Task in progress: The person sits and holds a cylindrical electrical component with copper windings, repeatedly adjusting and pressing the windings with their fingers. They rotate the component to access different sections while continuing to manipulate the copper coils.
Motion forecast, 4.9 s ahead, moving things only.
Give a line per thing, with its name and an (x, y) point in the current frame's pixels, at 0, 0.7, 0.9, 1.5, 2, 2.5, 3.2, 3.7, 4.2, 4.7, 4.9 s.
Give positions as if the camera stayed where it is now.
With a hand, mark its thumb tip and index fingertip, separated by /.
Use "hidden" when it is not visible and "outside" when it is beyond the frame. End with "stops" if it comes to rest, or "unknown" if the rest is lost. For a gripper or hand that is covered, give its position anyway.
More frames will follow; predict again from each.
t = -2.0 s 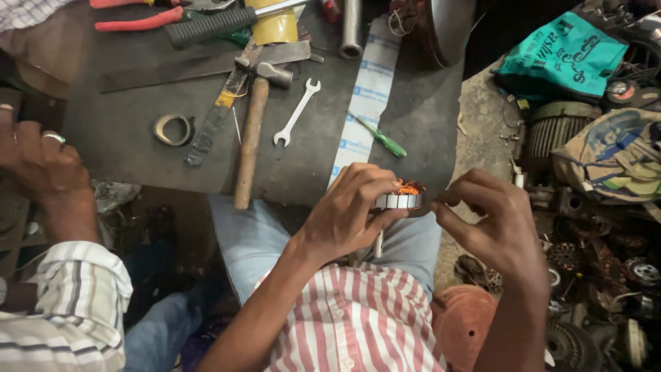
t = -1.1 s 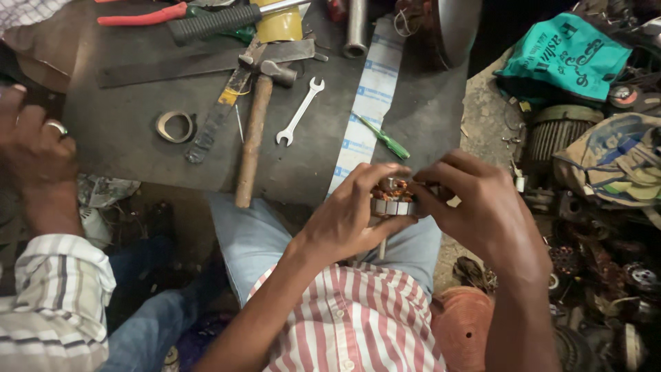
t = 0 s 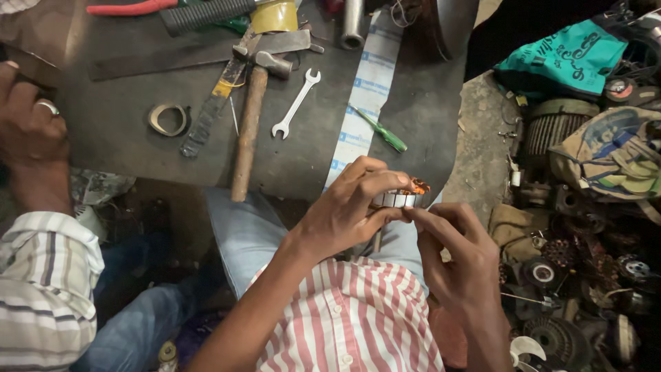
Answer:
left hand: (404, 219)/(399, 178) (407, 220)/(395, 174) (408, 218)/(392, 170) (401, 213)/(400, 164) (405, 210)/(404, 176) (413, 219)/(410, 183) (416, 232)/(405, 161) (413, 225)/(393, 145) (413, 217)/(404, 164) (411, 211)/(402, 161) (411, 211)/(401, 160)
right hand: (424, 229)/(414, 207) (426, 227)/(421, 206) (428, 229)/(425, 210) (412, 237)/(408, 214) (410, 237)/(408, 218) (440, 208)/(446, 200) (431, 175)/(440, 164) (430, 171)/(443, 166) (441, 229)/(439, 213) (419, 240)/(408, 217) (420, 243)/(408, 217)

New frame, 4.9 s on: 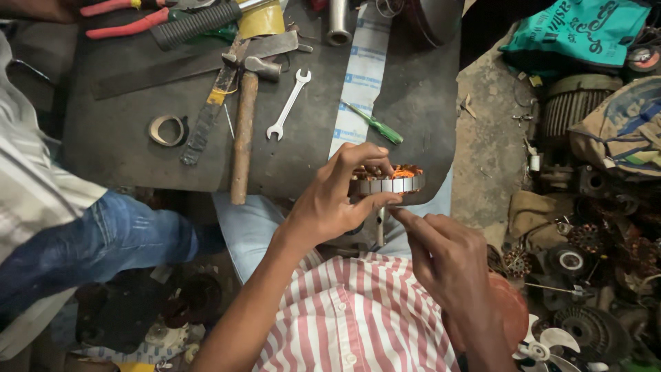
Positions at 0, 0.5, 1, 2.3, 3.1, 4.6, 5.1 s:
motor stator with copper windings and shaft: (390, 182) (391, 184) (388, 189) (378, 184) (375, 174) (387, 186) (380, 189)
left hand: (398, 203)/(380, 152) (397, 211)/(387, 170) (398, 212)/(386, 168) (389, 206)/(361, 130) (383, 191)/(365, 138) (394, 203)/(392, 178) (401, 213)/(358, 125)
right hand: (413, 235)/(399, 209) (435, 196)/(440, 187) (411, 170)/(415, 158) (412, 199)/(408, 182) (388, 222)/(383, 205) (409, 167)/(413, 154) (390, 151)/(393, 136)

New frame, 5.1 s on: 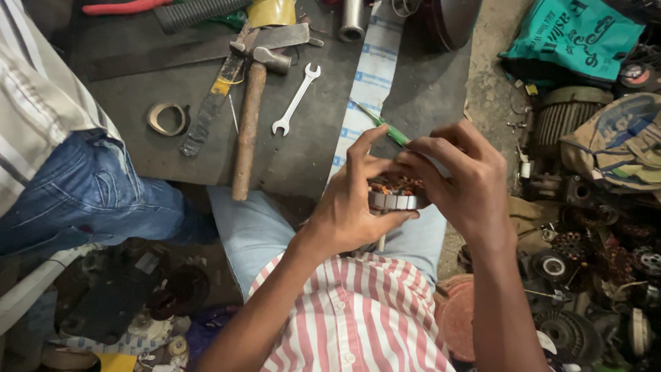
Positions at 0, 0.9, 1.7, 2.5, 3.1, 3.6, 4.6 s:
left hand: (414, 219)/(379, 127) (408, 211)/(376, 141) (402, 216)/(394, 148) (405, 229)/(410, 167) (401, 217)/(414, 171) (411, 216)/(420, 195) (410, 222)/(388, 172)
right hand: (407, 156)/(413, 141) (421, 229)/(422, 214) (413, 225)/(406, 208) (430, 225)/(412, 207) (413, 234)/(401, 209) (425, 222)/(420, 210) (412, 185)/(417, 174)

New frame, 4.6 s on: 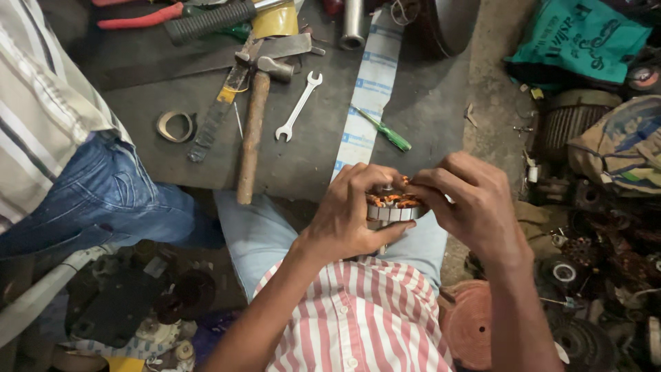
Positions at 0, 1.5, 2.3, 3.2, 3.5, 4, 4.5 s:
motor stator with copper windings and shaft: (396, 204) (400, 199) (394, 163) (391, 160) (390, 165) (390, 168) (392, 176)
left hand: (411, 225)/(387, 176) (410, 222)/(393, 166) (390, 163)/(367, 139) (402, 178)/(395, 148) (403, 188)/(399, 164) (398, 195)/(402, 176) (399, 194)/(385, 137)
right hand: (412, 188)/(417, 177) (427, 235)/(420, 216) (419, 219)/(406, 188) (439, 199)/(448, 188) (446, 176)/(455, 172) (423, 154)/(432, 149) (420, 145)/(431, 140)

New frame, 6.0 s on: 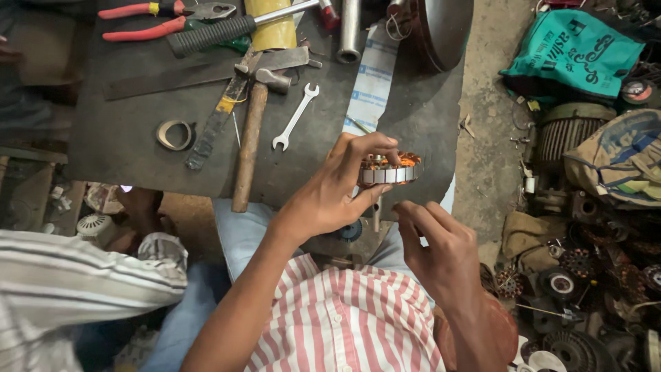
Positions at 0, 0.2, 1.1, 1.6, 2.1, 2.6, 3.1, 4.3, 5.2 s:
motor stator with copper windings and shaft: (387, 170) (387, 168) (393, 159) (394, 164) (390, 184) (389, 178) (391, 175) (390, 157) (388, 174)
left hand: (388, 192)/(389, 139) (390, 193)/(391, 140) (393, 172)/(401, 147) (397, 181)/(404, 155) (402, 206)/(381, 126) (401, 199)/(375, 132) (402, 192)/(374, 134) (394, 171)/(391, 132) (400, 195)/(388, 142)
right hand: (402, 218)/(397, 205) (402, 218)/(398, 204) (436, 173)/(442, 170) (424, 146)/(431, 139) (403, 143)/(409, 135) (431, 174)/(439, 166) (432, 211)/(437, 201) (443, 190)/(442, 182) (411, 136)/(410, 129)

